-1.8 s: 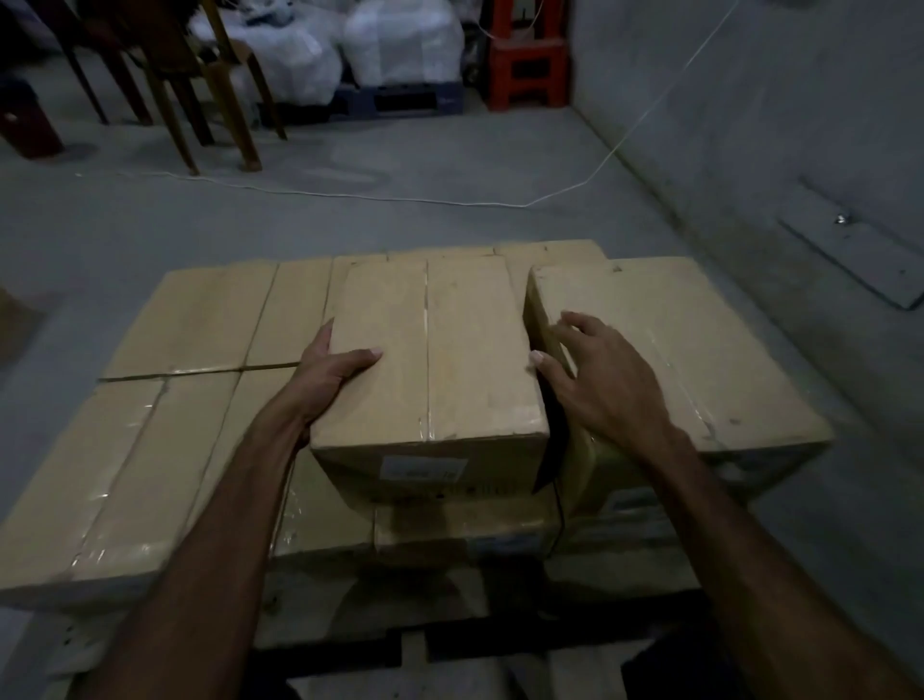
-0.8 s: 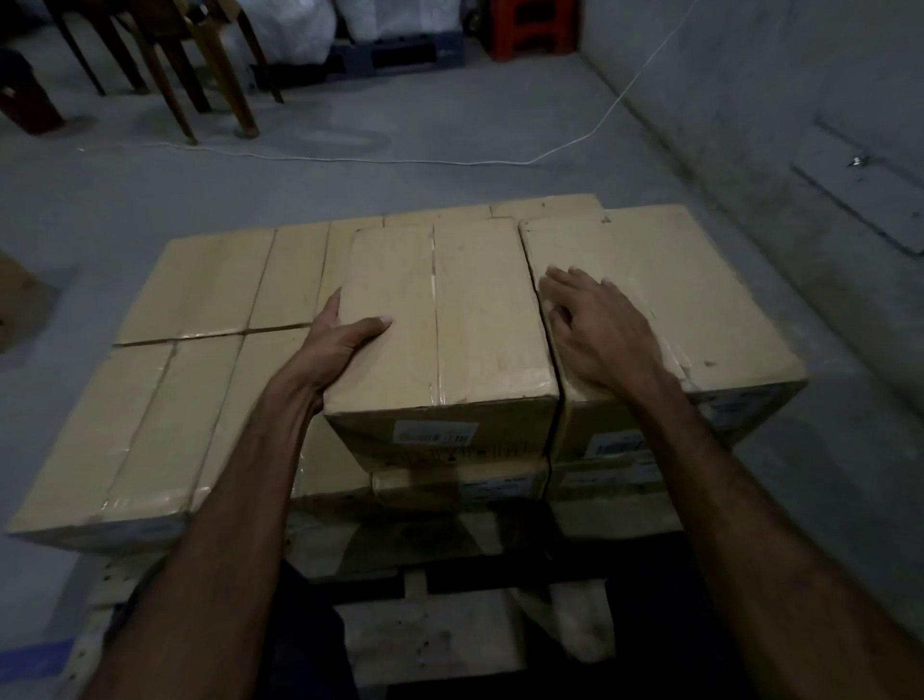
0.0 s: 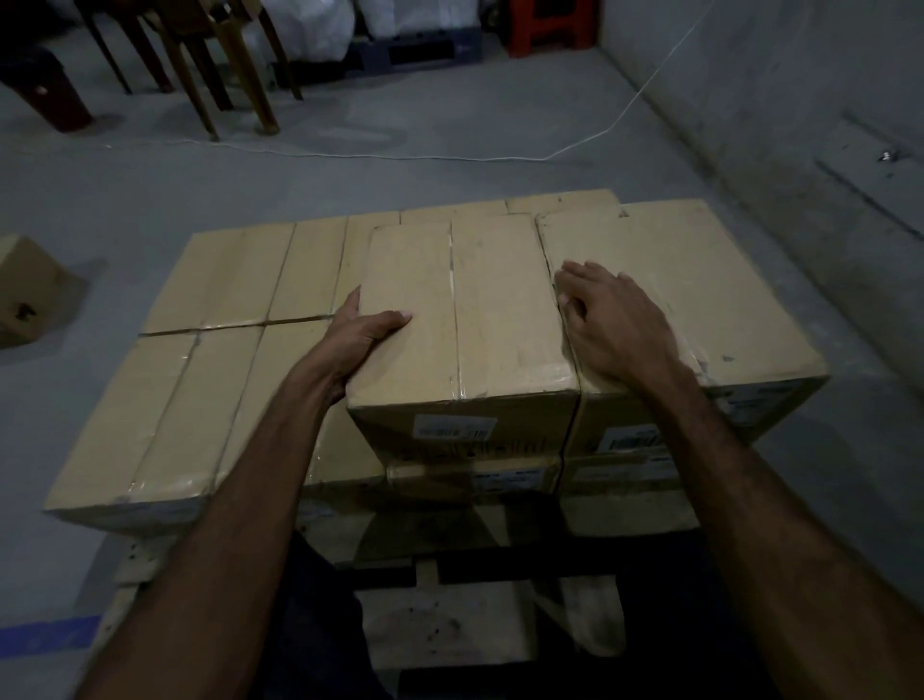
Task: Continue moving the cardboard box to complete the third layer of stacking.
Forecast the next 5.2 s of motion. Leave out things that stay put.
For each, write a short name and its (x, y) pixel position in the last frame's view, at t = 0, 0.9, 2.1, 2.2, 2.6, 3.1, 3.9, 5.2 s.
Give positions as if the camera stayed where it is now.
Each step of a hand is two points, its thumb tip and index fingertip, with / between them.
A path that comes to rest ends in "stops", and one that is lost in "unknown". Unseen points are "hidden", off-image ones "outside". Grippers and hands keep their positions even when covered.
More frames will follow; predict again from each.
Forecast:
taped cardboard box with white label: (462, 325) (472, 326) (474, 326) (475, 327) (477, 332) (468, 334) (462, 331) (416, 227)
left hand: (407, 318)/(383, 295) (501, 243)/(465, 217) (498, 244)/(462, 216) (499, 244)/(461, 216) (499, 248)/(463, 221) (483, 259)/(452, 231) (461, 296)/(445, 262) unknown
right hand: (564, 296)/(555, 277) (535, 408)/(563, 304) (473, 470)/(459, 484) (474, 468)/(460, 482) (475, 473)/(462, 481) (440, 509)/(448, 518) (518, 318)/(543, 278) unknown

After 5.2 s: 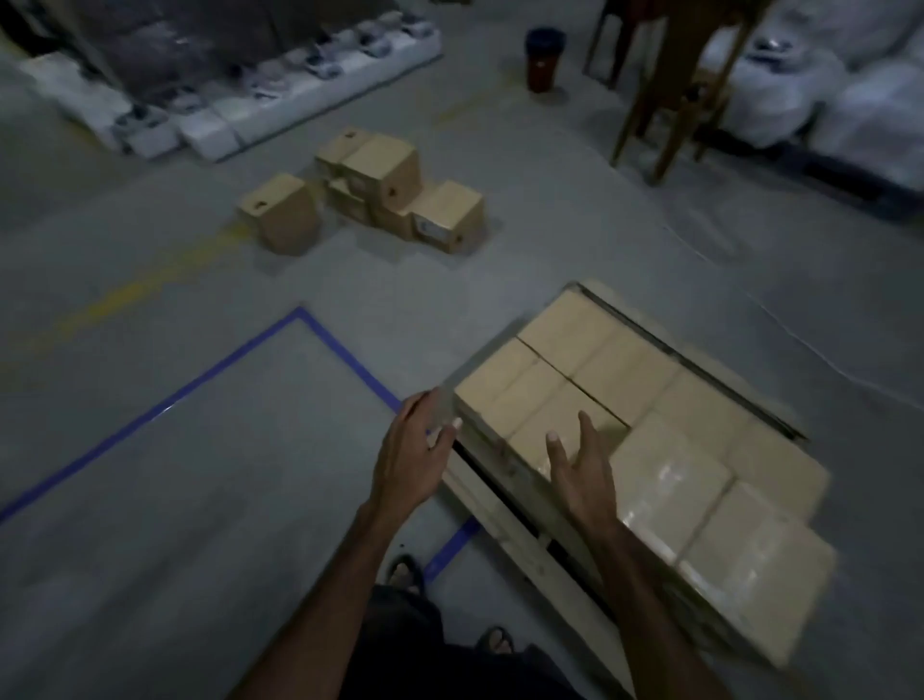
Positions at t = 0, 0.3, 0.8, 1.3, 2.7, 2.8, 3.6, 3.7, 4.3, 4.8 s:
left hand: (455, 416)/(439, 384) (326, 390)/(306, 368) (178, 330)/(161, 315) (147, 212)/(135, 213) (160, 75)/(162, 71) (169, 70)/(172, 68) (204, 100)/(215, 103) (208, 109)/(219, 112) (264, 181)/(273, 176) (278, 201)/(284, 183)
right hand: (551, 430)/(583, 409) (427, 370)/(453, 345) (286, 279)/(316, 261) (254, 186)/(279, 181) (205, 70)/(228, 79) (206, 63)/(230, 73) (218, 94)/(235, 109) (221, 103)/(234, 118) (274, 174)/(281, 186) (305, 214)/(299, 218)

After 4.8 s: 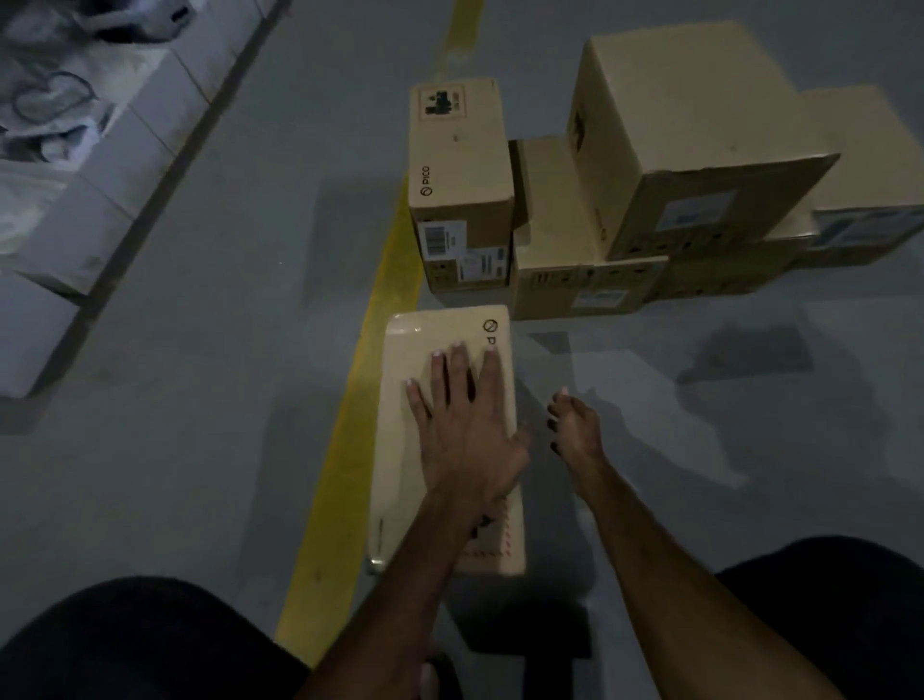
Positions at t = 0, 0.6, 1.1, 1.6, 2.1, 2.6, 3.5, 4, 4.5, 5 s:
taped PICO cardboard box with barcode: (448, 437) (374, 443) (330, 452) (344, 411) (422, 259) hidden hidden hidden hidden hidden
left hand: (523, 424)/(487, 348) (321, 424)/(309, 353) (285, 427)/(288, 409) (278, 371)/(280, 399) (104, 63)/(245, 99) unknown
right hand: (556, 389)/(544, 415) (479, 412)/(481, 429) (401, 442)/(418, 418) (401, 344)/(398, 350) (719, 1)/(559, 72) unknown

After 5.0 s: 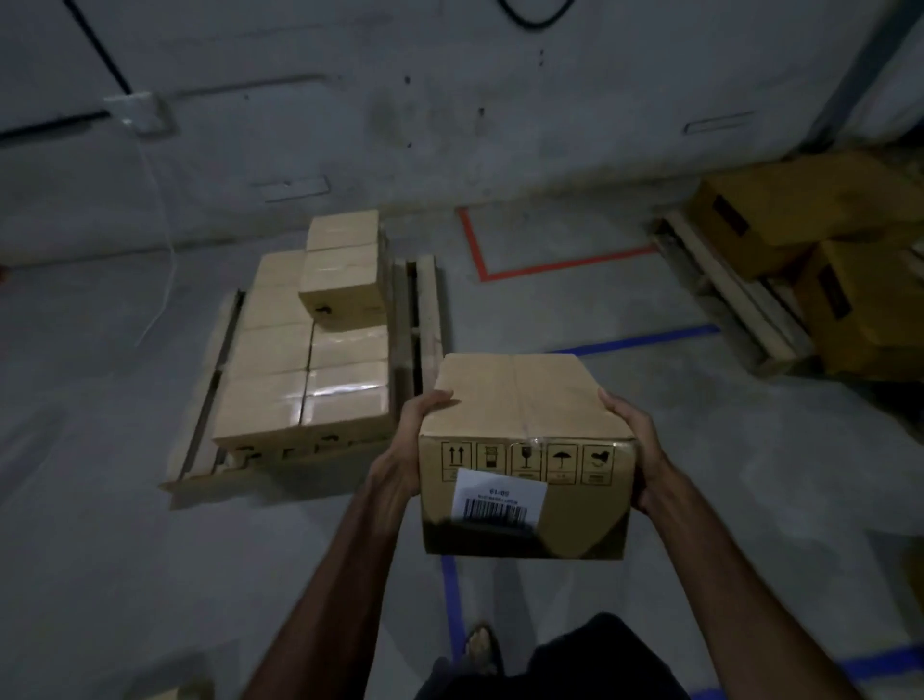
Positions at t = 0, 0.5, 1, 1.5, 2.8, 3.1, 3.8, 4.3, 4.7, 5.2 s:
taped PICO cardboard box with barcode: (525, 455) (512, 323) (459, 256) (404, 210) (326, 258) (329, 290) (338, 313) stops
left hand: (453, 393)/(469, 415) (455, 289)/(467, 307) (406, 246)/(420, 260) (357, 206)/(371, 222) (324, 272)/(307, 289) (342, 312)/(317, 320) (353, 336)/(326, 337) (343, 336)/(327, 341) (346, 333)/(329, 338) (345, 329)/(330, 335)
right hand: (598, 393)/(565, 409) (556, 275)/(537, 299) (475, 206)/(466, 230) (412, 167)/(410, 192) (325, 240)/(320, 248) (327, 270)/(322, 273) (342, 302)/(337, 298) (353, 279)/(335, 278) stops

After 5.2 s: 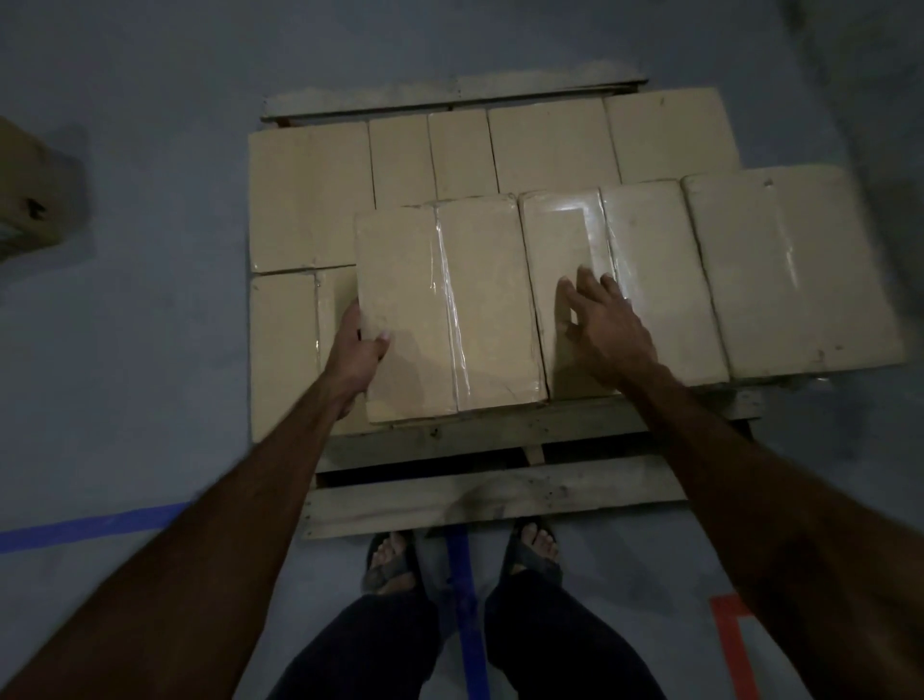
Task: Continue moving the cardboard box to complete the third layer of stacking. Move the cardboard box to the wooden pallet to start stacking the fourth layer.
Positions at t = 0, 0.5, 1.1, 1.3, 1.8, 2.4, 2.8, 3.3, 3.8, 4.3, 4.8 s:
left hand: (387, 333)/(376, 299) (409, 294)/(354, 235) (450, 274)/(400, 201) (448, 274)/(402, 203) (444, 282)/(394, 225) (467, 420)/(400, 343) unknown
right hand: (563, 326)/(565, 285) (537, 411)/(562, 332) (532, 408)/(564, 337) (532, 410)/(564, 337) (533, 410)/(565, 333) (660, 357)/(699, 312) outside/(915, 199) unknown

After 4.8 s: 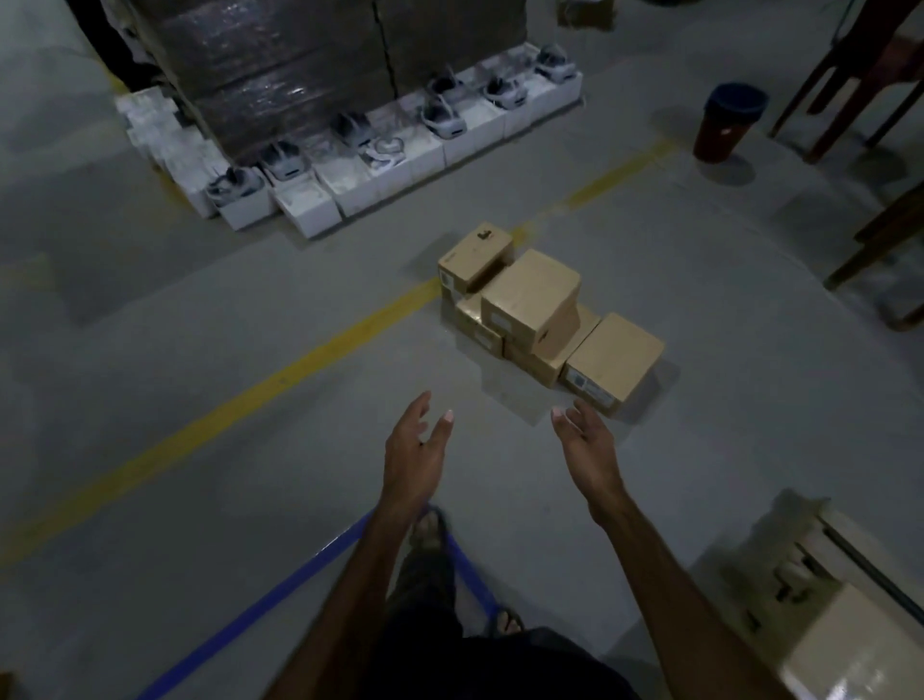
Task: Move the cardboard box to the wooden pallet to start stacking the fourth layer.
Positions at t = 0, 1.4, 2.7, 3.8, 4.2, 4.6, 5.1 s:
plain-topped cardboard box with white label: (531, 297) (531, 297) (551, 252) (592, 226) (564, 297) (514, 389) (466, 536)
left hand: (447, 412)/(427, 389) (505, 225)/(494, 229) (516, 209)/(522, 230) (592, 148)/(595, 183) (609, 214)/(591, 241) (588, 309)/(558, 335) (560, 475)/(517, 498)
right hand: (556, 407)/(578, 398) (585, 249)/(596, 264) (594, 233)/(585, 254) (647, 227)/(626, 231) (577, 326)/(581, 322) (490, 446)/(515, 426) (404, 642)/(443, 603)

